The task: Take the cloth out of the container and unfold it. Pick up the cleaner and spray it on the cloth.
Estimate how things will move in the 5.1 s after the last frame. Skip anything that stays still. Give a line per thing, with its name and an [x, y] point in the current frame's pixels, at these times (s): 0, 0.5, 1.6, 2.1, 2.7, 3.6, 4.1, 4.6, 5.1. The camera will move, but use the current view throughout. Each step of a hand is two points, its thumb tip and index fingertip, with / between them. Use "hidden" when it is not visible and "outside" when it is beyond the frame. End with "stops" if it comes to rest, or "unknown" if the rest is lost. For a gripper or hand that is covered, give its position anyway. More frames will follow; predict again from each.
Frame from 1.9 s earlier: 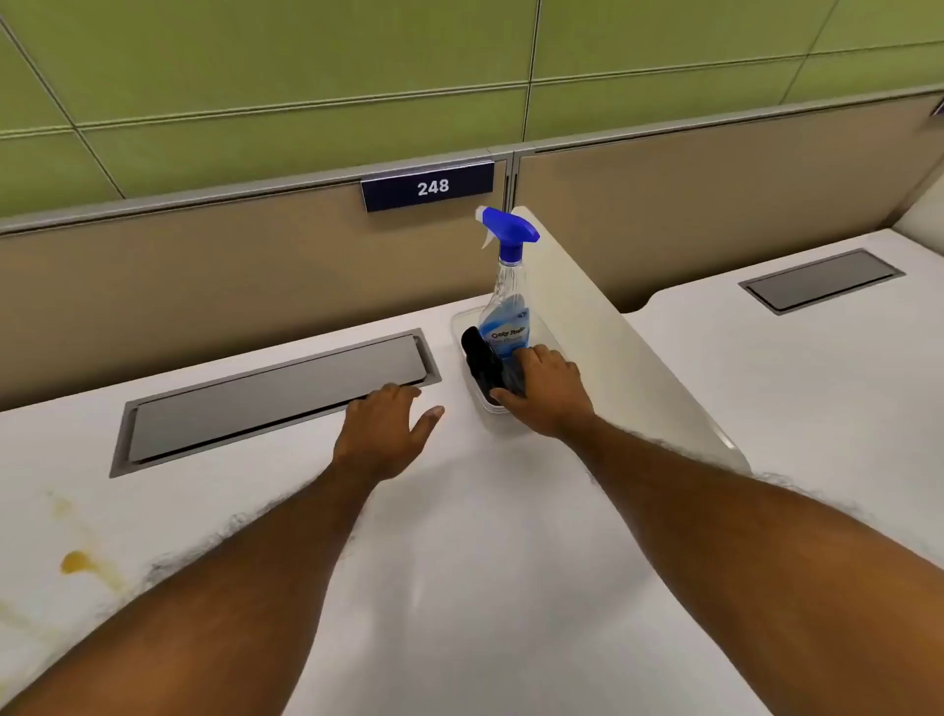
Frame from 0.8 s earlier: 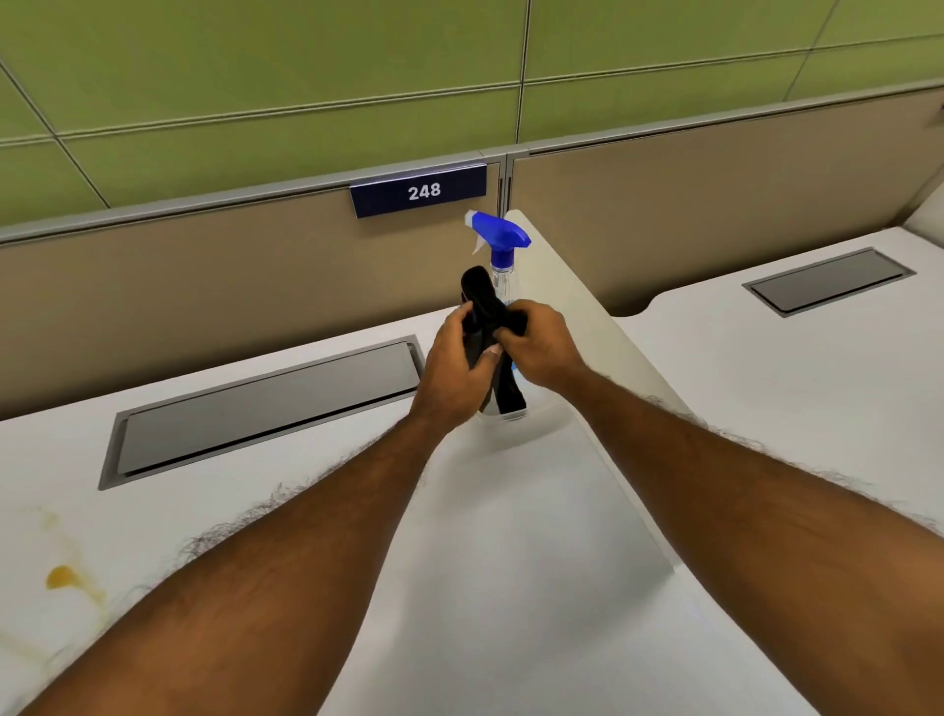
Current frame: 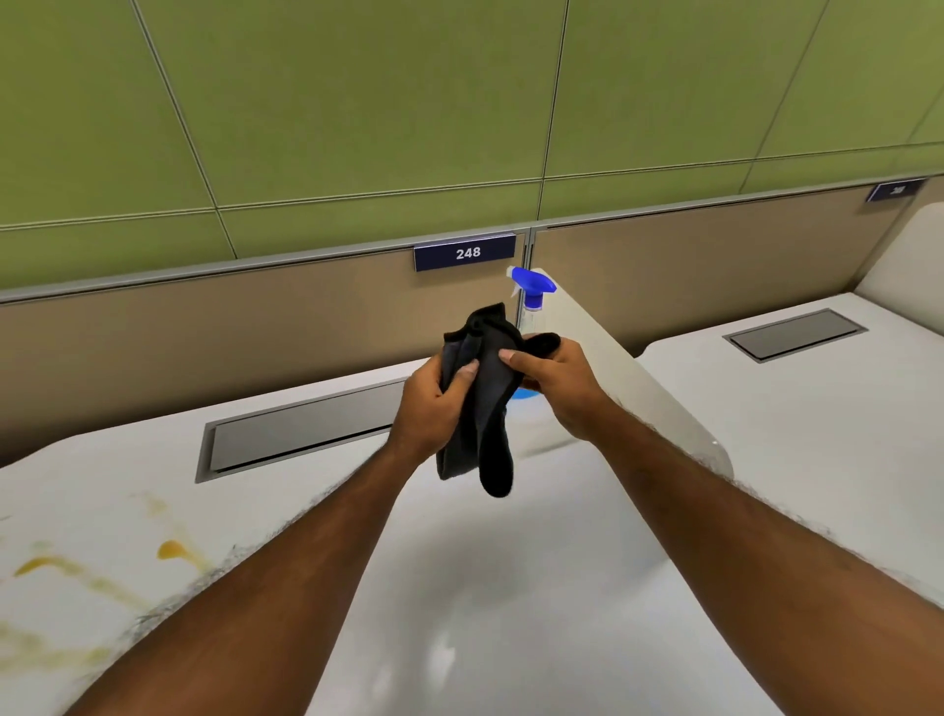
dark gray and purple cloth: [481, 399] [448, 421] [442, 428] [405, 401] [394, 402] [386, 389] [372, 389] [367, 402] [371, 409]
blue cleaner spray bottle: [528, 328] [528, 328] [528, 328] [528, 328] [527, 321] [563, 339] [530, 487] [529, 535] [550, 550]
left hand: [471, 362]/[474, 359] [404, 362]/[408, 376] [403, 384]/[411, 353] [380, 363]/[388, 332] [364, 361]/[365, 327] [348, 341]/[346, 300] [329, 331]/[325, 289] [312, 334]/[311, 292] [320, 341]/[318, 295]
right hand: [504, 350]/[504, 343] [505, 374]/[508, 366] [503, 412]/[509, 411] [517, 335]/[553, 313] [516, 306]/[533, 296] [549, 297]/[551, 276] [486, 439]/[491, 425] [476, 485]/[481, 459] [494, 509]/[499, 480]

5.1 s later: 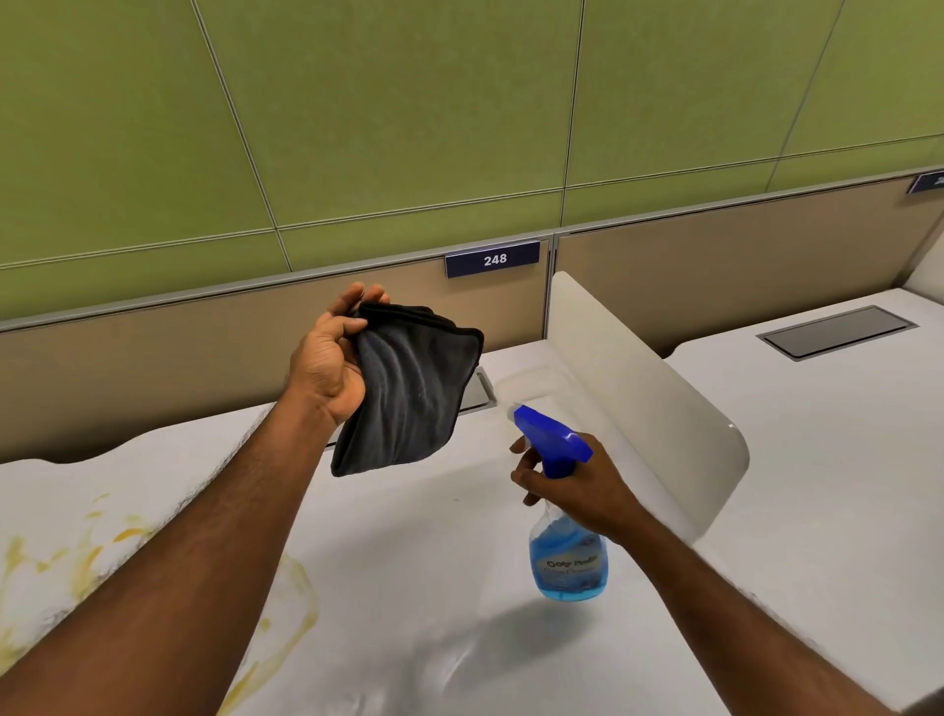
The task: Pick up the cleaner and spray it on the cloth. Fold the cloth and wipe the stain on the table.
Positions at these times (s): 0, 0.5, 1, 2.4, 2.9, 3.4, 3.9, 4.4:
dark gray and purple cloth: [407, 387] [422, 406] [431, 417] [343, 476] [200, 556] [201, 545] [254, 604] [269, 629]
blue cleaner spray bottle: [563, 508] [608, 474] [604, 456] [614, 456] stops
left hand: [365, 329]/[363, 290] [383, 352]/[384, 314] [397, 365]/[398, 330] [299, 424]/[303, 380] [149, 504]/[158, 451] [115, 532]/[130, 489] [187, 708]/[215, 638] outside/[236, 676]
right hand: [514, 473]/[518, 448] [586, 435]/[589, 414] [591, 423]/[601, 399] [412, 436]/[404, 401] [286, 509]/[272, 491] [268, 503]/[260, 497] [341, 633]/[324, 622] [289, 630]/[305, 622]

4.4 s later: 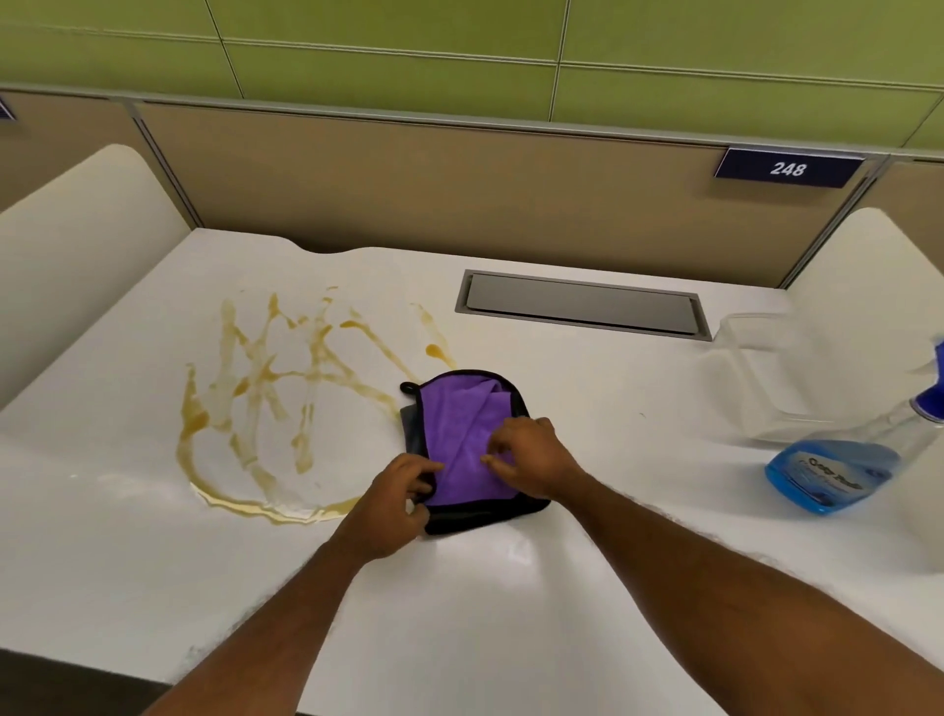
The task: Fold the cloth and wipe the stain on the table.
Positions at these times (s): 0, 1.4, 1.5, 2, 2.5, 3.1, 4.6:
dark gray and purple cloth: [469, 447] [472, 457] [470, 459] [462, 462] [461, 469] [484, 478] [461, 413]
left hand: [422, 507]/[439, 470] [440, 483]/[443, 473] [434, 483]/[438, 460] [388, 478]/[391, 437] [369, 476]/[374, 435] [367, 477]/[374, 436] [376, 461]/[378, 426]
right hand: [484, 456]/[494, 456] [587, 485]/[557, 473] [567, 464]/[545, 450] [415, 483]/[440, 436] [407, 483]/[429, 438] [443, 499]/[455, 452] [405, 431]/[437, 386]

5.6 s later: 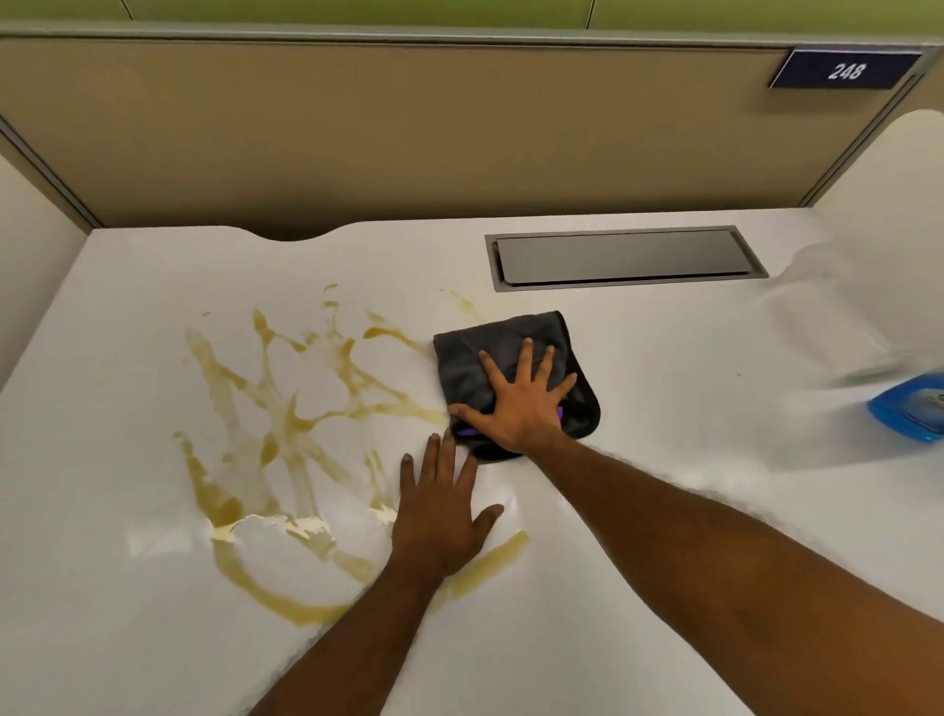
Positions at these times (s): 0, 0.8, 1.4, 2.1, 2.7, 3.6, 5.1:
dark gray and purple cloth: [515, 384] [500, 397] [396, 436] [396, 404] [347, 415] [343, 392] [349, 352]
left hand: [498, 500]/[472, 447] [320, 507]/[299, 462] [159, 553]/[151, 513] [159, 555]/[153, 512] [160, 555]/[151, 512] [162, 553]/[150, 507] [144, 410]/[140, 375]
right hand: [456, 406]/[486, 351] [437, 417]/[469, 365] [356, 480]/[362, 416] [338, 438]/[366, 374] [292, 446]/[308, 397] [285, 416]/[307, 370] [302, 360]/[330, 331]

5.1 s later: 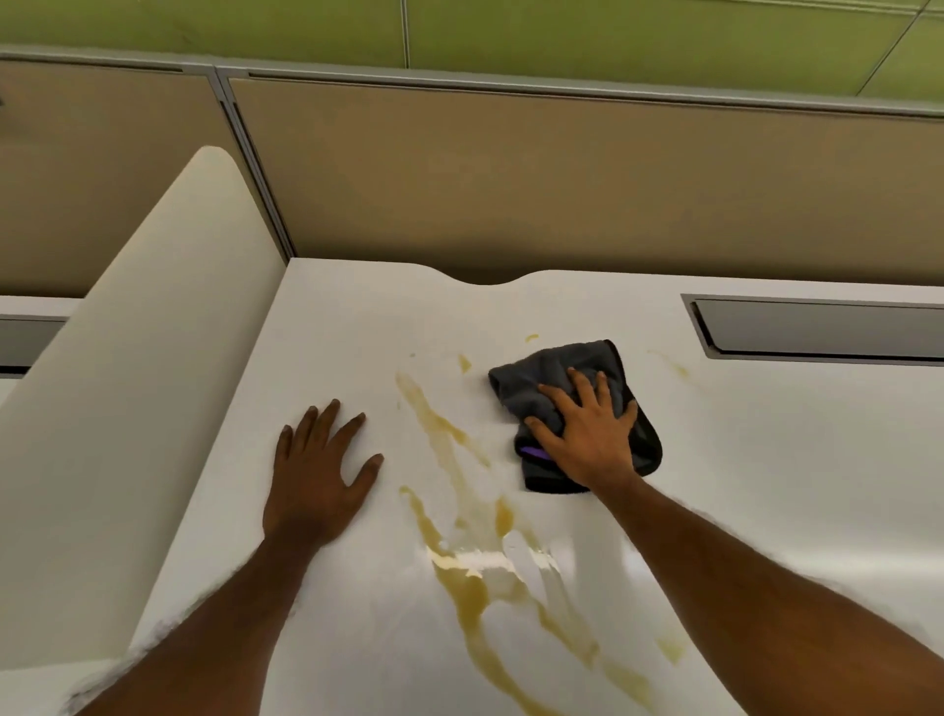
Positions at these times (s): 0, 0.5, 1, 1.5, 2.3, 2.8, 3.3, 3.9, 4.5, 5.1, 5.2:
dark gray and purple cloth: [575, 413] [572, 379] [526, 360] [464, 380] [454, 395] [473, 440] [507, 464] [487, 555] [530, 570] [498, 602] [481, 653]
left hand: [373, 458]/[358, 416] [373, 457]/[357, 417] [372, 457]/[356, 417] [372, 457]/[349, 416] [361, 452]/[340, 412] [356, 450]/[344, 417] [375, 482]/[365, 426] [359, 552]/[342, 481] [346, 581]/[344, 520] [352, 587]/[343, 528] [348, 585]/[342, 528]
right hand: [530, 418]/[545, 386] [529, 379]/[539, 348] [484, 367]/[493, 337] [428, 402]/[425, 361] [400, 418]/[415, 370] [418, 464]/[435, 411] [441, 487]/[464, 427] [447, 607]/[437, 537] [488, 610]/[478, 545] [448, 654]/[439, 579] outside/[420, 639]

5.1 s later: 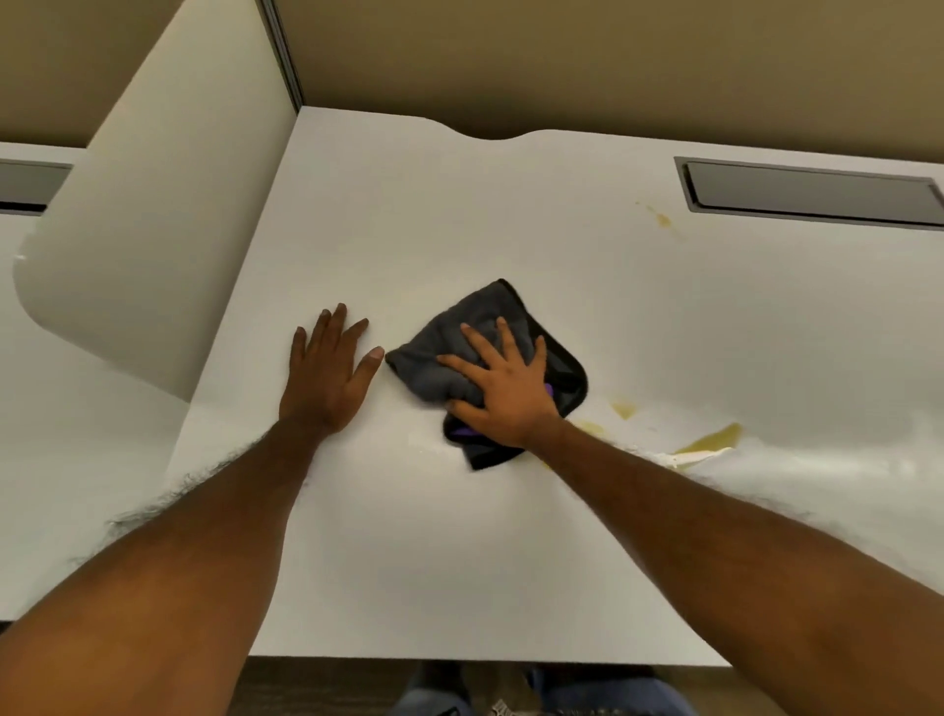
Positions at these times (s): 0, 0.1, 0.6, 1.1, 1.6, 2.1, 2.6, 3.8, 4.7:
dark gray and purple cloth: [488, 371] [473, 402] [518, 419] [536, 445] [544, 454] [608, 470] [662, 439] [724, 440] [698, 332]
left hand: [372, 351]/[362, 320] [369, 348]/[361, 319] [398, 383]/[372, 336] [406, 390]/[395, 349] [441, 397]/[438, 369] [491, 387]/[483, 362] [533, 381]/[521, 355] [589, 356]/[571, 326] [599, 299]/[578, 275]
right hand: [447, 404]/[442, 355] [441, 441]/[426, 391] [484, 458]/[473, 406] [503, 486]/[493, 431] [510, 494]/[503, 439] [578, 506]/[569, 455] [628, 469]/[620, 422] [691, 472]/[686, 419] [662, 347]/[660, 311]

